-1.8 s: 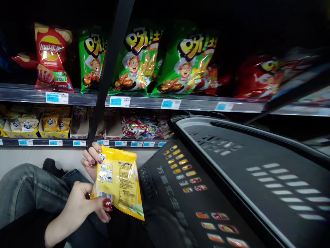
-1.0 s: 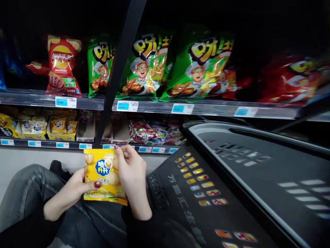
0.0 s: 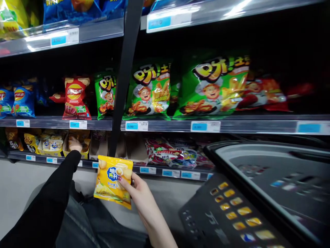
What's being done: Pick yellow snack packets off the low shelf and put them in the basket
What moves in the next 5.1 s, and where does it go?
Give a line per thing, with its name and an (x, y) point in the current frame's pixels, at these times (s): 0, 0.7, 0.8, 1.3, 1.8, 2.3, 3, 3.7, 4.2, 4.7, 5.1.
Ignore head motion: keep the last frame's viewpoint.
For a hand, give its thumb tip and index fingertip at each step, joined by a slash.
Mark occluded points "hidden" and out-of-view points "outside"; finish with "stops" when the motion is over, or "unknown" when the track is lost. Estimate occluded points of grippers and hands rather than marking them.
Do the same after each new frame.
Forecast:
yellow snack packet: (113, 181) (115, 183) hidden hidden hidden (100, 222) (109, 229) (109, 221) (117, 181) (122, 180) (117, 179)
yellow snack packet: hidden (98, 187) (98, 188) (97, 192) (100, 201) (104, 196) (101, 209) (107, 198) hidden hidden hidden
left hand: (83, 140)/(78, 137) (96, 181)/(93, 172) (98, 183)/(94, 175) (96, 181)/(96, 180) (103, 195)/(102, 190) (99, 184)/(101, 193) (104, 193)/(106, 195) (109, 197)/(107, 189) (86, 151)/(84, 147) (83, 141)/(80, 139) (78, 155)/(76, 148)
right hand: (117, 175)/(116, 170) (107, 177)/(107, 173) (105, 178)/(104, 172) (114, 176)/(115, 172) (115, 181)/(120, 188) (118, 175)/(121, 181) (119, 194)/(117, 201) (108, 179)/(117, 169) (115, 174)/(117, 171) (123, 173)/(122, 169) (114, 173)/(122, 173)

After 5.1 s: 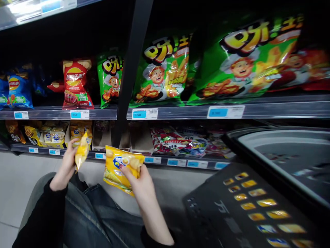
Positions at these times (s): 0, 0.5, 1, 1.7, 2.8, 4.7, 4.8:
yellow snack packet: (123, 170) (122, 167) (127, 172) (121, 180) (120, 172) (119, 177) (120, 177)
yellow snack packet: (82, 151) (108, 170) (97, 165) (99, 165) (92, 161) (123, 167) (124, 167)
left hand: (80, 148)/(78, 140) (104, 171)/(103, 156) (92, 159)/(91, 152) (100, 165)/(93, 152) (85, 149)/(87, 149) (83, 129)/(79, 127) (78, 127)/(76, 125)
right hand: (120, 165)/(127, 164) (115, 168)/(123, 174) (125, 163)/(129, 162) (117, 166)/(119, 166) (120, 164)/(122, 163) (123, 163)/(120, 162) (123, 163)/(120, 162)

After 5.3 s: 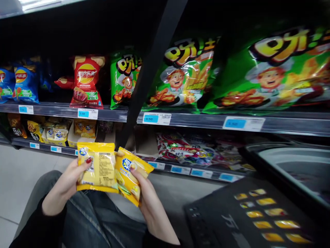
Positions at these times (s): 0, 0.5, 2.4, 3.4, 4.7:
yellow snack packet: (131, 176) (127, 181) (113, 199) hidden (55, 149)
yellow snack packet: (97, 167) (100, 169) (114, 177) (101, 178) (97, 156)
left hand: (93, 161)/(94, 156) (93, 158)/(98, 158) (109, 176)/(97, 150) (97, 178)/(100, 166) (52, 153)/(54, 147)
right hand: (127, 167)/(125, 165) (120, 169)/(118, 167) (115, 173)/(114, 167) (101, 171)/(102, 162) (100, 156)/(100, 154)

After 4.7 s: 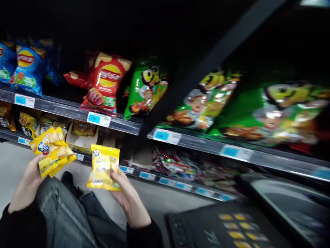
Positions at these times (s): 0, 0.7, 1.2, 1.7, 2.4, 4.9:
yellow snack packet: (53, 152) (74, 161) (86, 183) (102, 213) hidden (95, 186)
yellow snack packet: (104, 167) (143, 212) (138, 200) (113, 193) (114, 204) hidden
left hand: (49, 156)/(51, 148) (71, 167)/(71, 155) unknown
right hand: (110, 169)/(106, 165) (151, 212)/(142, 201) (143, 227)/(147, 203) (115, 206)/(114, 186) (118, 213)/(130, 184) (229, 232)/(204, 224)

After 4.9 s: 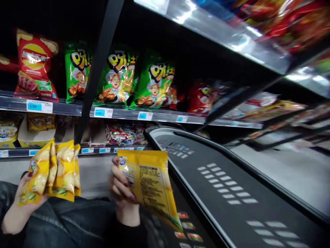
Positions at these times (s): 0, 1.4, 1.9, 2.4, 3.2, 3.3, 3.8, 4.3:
yellow snack packet: (53, 172) hidden hidden hidden (59, 168) (59, 166) (58, 163) (60, 165)
yellow snack packet: (147, 185) (146, 189) (107, 169) (85, 184) hidden hidden hidden hidden
yellow snack packet: hidden hidden hidden hidden (87, 173) (92, 176) (141, 183) (136, 177)
right hand: (128, 163)/(119, 165) (125, 170)/(122, 170) (113, 159)/(115, 164) (97, 164)/(93, 167) (90, 171)/(93, 168) (100, 169)/(99, 164) (120, 167)/(117, 171) (116, 164)/(118, 169)

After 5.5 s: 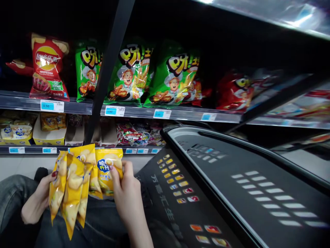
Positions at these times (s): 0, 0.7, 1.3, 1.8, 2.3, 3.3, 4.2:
yellow snack packet: hidden (73, 189) (77, 169) (77, 170) (78, 156) (72, 168) (73, 179)
yellow snack packet: (107, 171) (95, 172) hidden hidden hidden hidden hidden
yellow snack packet: hidden hidden (75, 174) (76, 179) (80, 186) (146, 184) (133, 172)
right hand: (112, 166)/(113, 167) (97, 167)/(93, 169) (77, 173)/(87, 164) (84, 175)/(86, 177) (94, 172)/(95, 169) (122, 164)/(122, 169) (146, 164)/(142, 169)

